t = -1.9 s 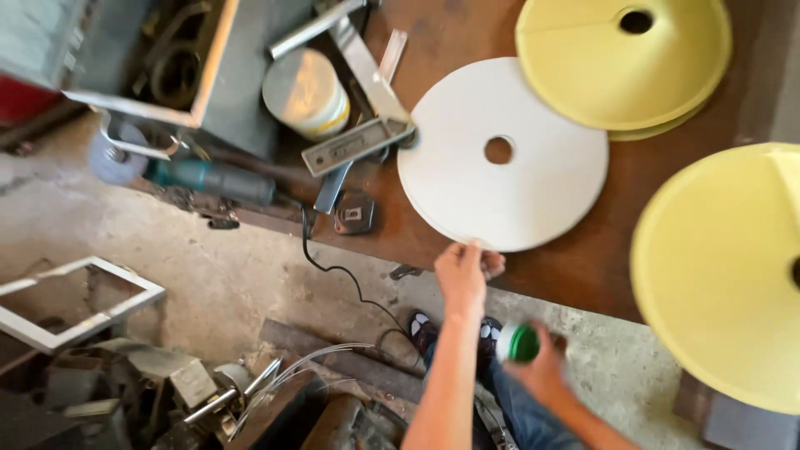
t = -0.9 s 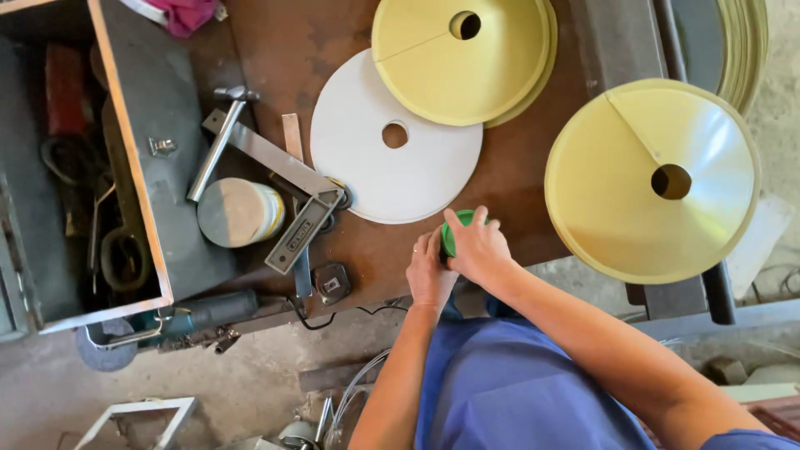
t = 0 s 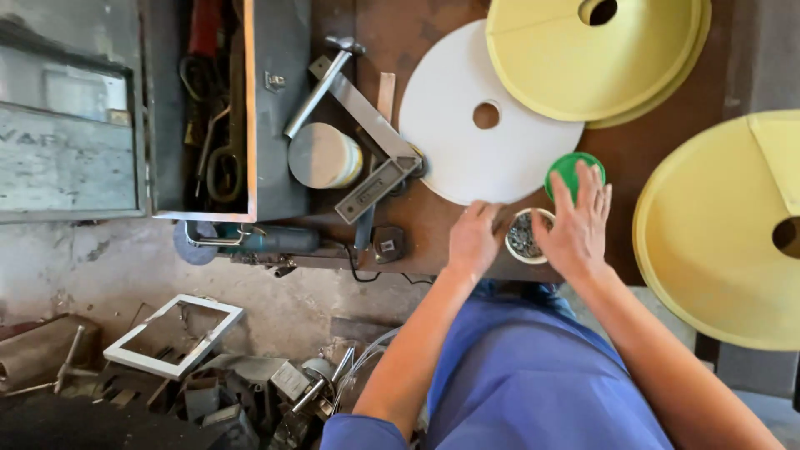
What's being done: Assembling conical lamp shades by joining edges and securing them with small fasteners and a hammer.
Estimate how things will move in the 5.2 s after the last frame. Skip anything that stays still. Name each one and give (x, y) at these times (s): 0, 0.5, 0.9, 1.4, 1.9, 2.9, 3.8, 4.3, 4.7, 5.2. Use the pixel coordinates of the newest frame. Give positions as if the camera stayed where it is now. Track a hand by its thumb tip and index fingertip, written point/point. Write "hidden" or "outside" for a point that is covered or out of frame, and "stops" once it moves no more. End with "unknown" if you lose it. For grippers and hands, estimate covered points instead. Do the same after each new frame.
yellow conical lamp shade: (750, 234) (750, 234) (750, 234) (750, 234) (732, 253) (728, 165) (706, 203) (721, 197) (755, 207) (729, 181)
ball-peen hammer with metal handle: (319, 91) (334, 51) (436, 38) outside outside (794, 288) (781, 321) stops
left hand: (510, 220)/(502, 203) (317, 70)/(316, 76) (416, 94)/(415, 106) (625, 308)/(611, 322) (633, 294)/(627, 281) (626, 223)/(622, 212) (602, 176)/(576, 166) (630, 265)/(631, 271) (642, 255)/(641, 255) (638, 250)/(638, 249)
right hand: (534, 210)/(561, 169) (510, 201)/(512, 196) (521, 182)/(522, 174) outside outside (778, 262)/(780, 256) outside outside outside outside/(795, 261)

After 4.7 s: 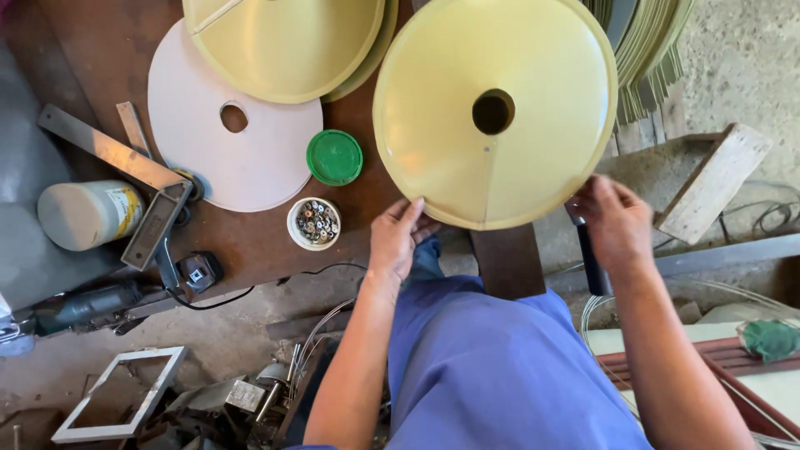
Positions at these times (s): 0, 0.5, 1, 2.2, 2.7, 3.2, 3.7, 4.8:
yellow conical lamp shade: (494, 111) (472, 91) (464, 85) (462, 93) (463, 90) (470, 87) (464, 89) (463, 104)
small white tub of fasteners: (314, 224) (314, 224) (314, 224) (314, 224) (314, 224) (314, 224) (298, 237) (381, 221)
left hand: (420, 200)/(429, 197) (419, 195)/(426, 191) (423, 195)/(429, 191) (368, 163)/(351, 143) (370, 158)/(356, 138) (375, 158)/(354, 143) (331, 234)/(260, 233) (379, 239)/(372, 234)
right hand: (602, 180)/(586, 178) (570, 146)/(560, 144) (538, 175)/(531, 170) (577, 107)/(575, 107) (578, 104)/(574, 106) (584, 101)/(583, 101) (579, 129)/(578, 125) (389, 247)/(387, 243)

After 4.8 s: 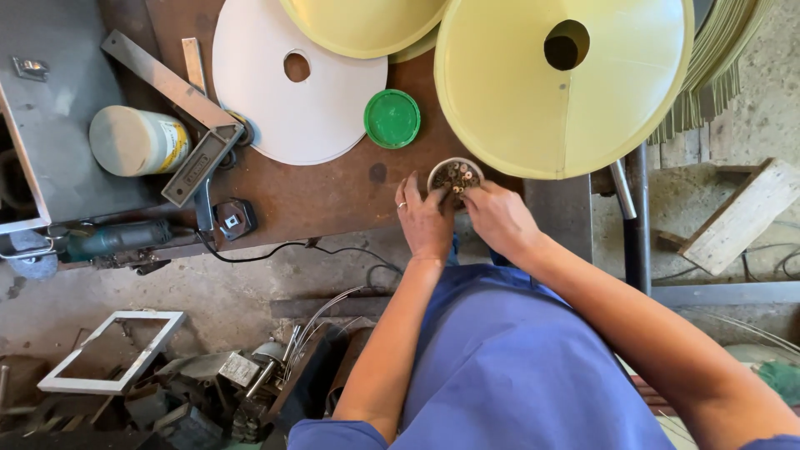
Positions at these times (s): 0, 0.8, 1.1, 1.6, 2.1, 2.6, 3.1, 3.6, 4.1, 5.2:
left hand: (450, 198)/(444, 191) (450, 189)/(446, 181) (456, 187)/(449, 175) (496, 213)/(493, 209) (574, 218)/(567, 218) (535, 217)/(528, 218) (474, 208)/(466, 191) (459, 201)/(465, 191) (480, 202)/(483, 197) (544, 203)/(539, 203)
right hand: (466, 202)/(463, 199) (469, 204)/(472, 196) (474, 234)/(473, 224) (537, 237)/(536, 227) (603, 224)/(605, 215) (600, 226)/(602, 217) (584, 217)/(587, 211) (590, 217)/(594, 208) (594, 218)/(597, 210) (583, 221)/(589, 212)

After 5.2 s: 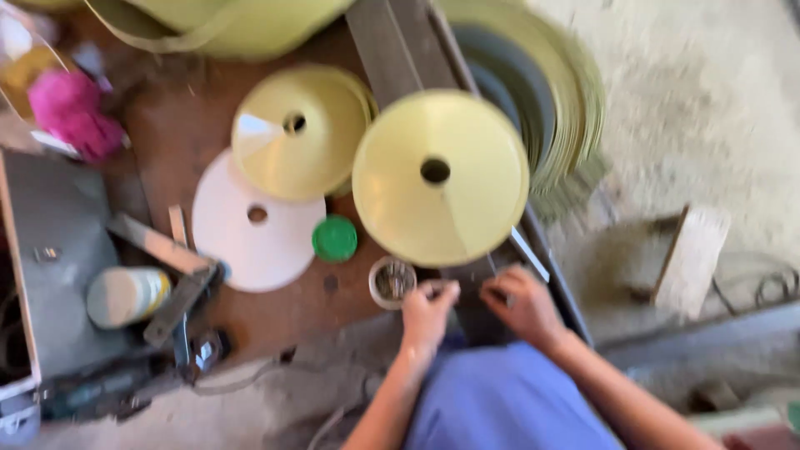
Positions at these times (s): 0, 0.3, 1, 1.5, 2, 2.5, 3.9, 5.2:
yellow conical lamp shade: (439, 176) (439, 176) (439, 194) (440, 197) (441, 197) (441, 197) (441, 194) (432, 195)
ball-peen hammer with metal handle: (529, 255) (529, 255) (529, 255) (529, 255) (529, 255) (529, 255) hidden (505, 289)
left hand: (454, 289)/(454, 290) (428, 277)/(429, 279) (429, 274)/(431, 275) (430, 280)/(432, 282) (431, 283)/(434, 281) (431, 283)/(434, 283) (442, 280)/(442, 281) (439, 269)/(438, 270)
right hand: (485, 298)/(487, 290) (485, 295)/(490, 283) (497, 259)/(495, 259) (500, 265)/(498, 264) (501, 266)/(500, 265) (500, 267)/(499, 265) (525, 269)/(521, 260) (501, 305)/(505, 301)

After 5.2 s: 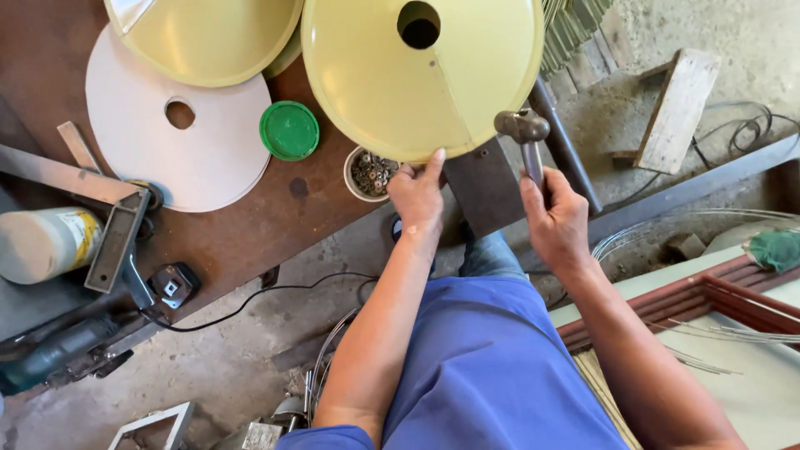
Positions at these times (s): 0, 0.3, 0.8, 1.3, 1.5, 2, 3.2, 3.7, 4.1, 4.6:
ball-peen hammer with metal handle: (531, 160) (511, 169) (500, 136) (502, 173) (541, 173) (541, 171) (491, 177) (476, 132) (479, 129) (507, 139)
right hand: (525, 182)/(526, 177) (500, 187)/(516, 172) (491, 151)/(502, 157) (502, 190)/(519, 203) (525, 184)/(539, 200) (526, 178)/(540, 173) (494, 186)/(502, 176) (474, 147)/(486, 142) (476, 146)/(489, 147) (501, 160)/(514, 165)

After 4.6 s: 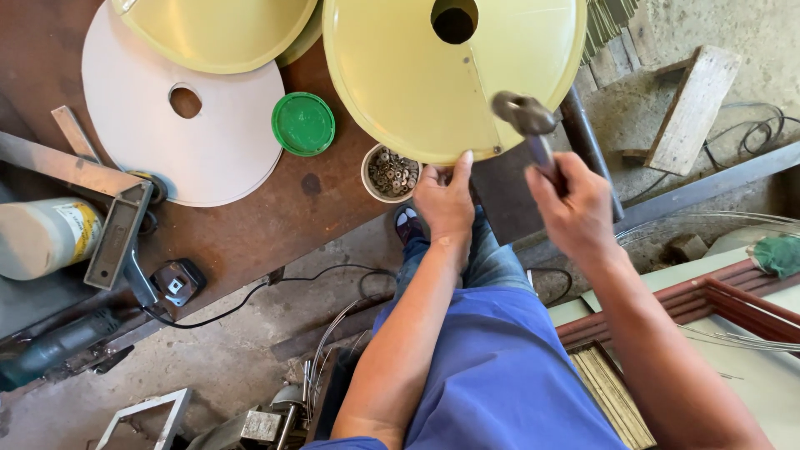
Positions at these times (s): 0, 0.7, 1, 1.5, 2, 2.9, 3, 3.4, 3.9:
ball-peen hammer with metal handle: (540, 149) (537, 175) (538, 164) (540, 172) (512, 130) (776, 257) (720, 261) (750, 278) (579, 216)
right hand: (531, 170)/(544, 175) (530, 194)/(555, 206) (536, 188)/(555, 202) (534, 199)/(557, 214) (497, 155)/(516, 157) (642, 222)/(638, 220) (601, 216)/(594, 223) (584, 202)/(605, 217) (568, 210)/(579, 213)

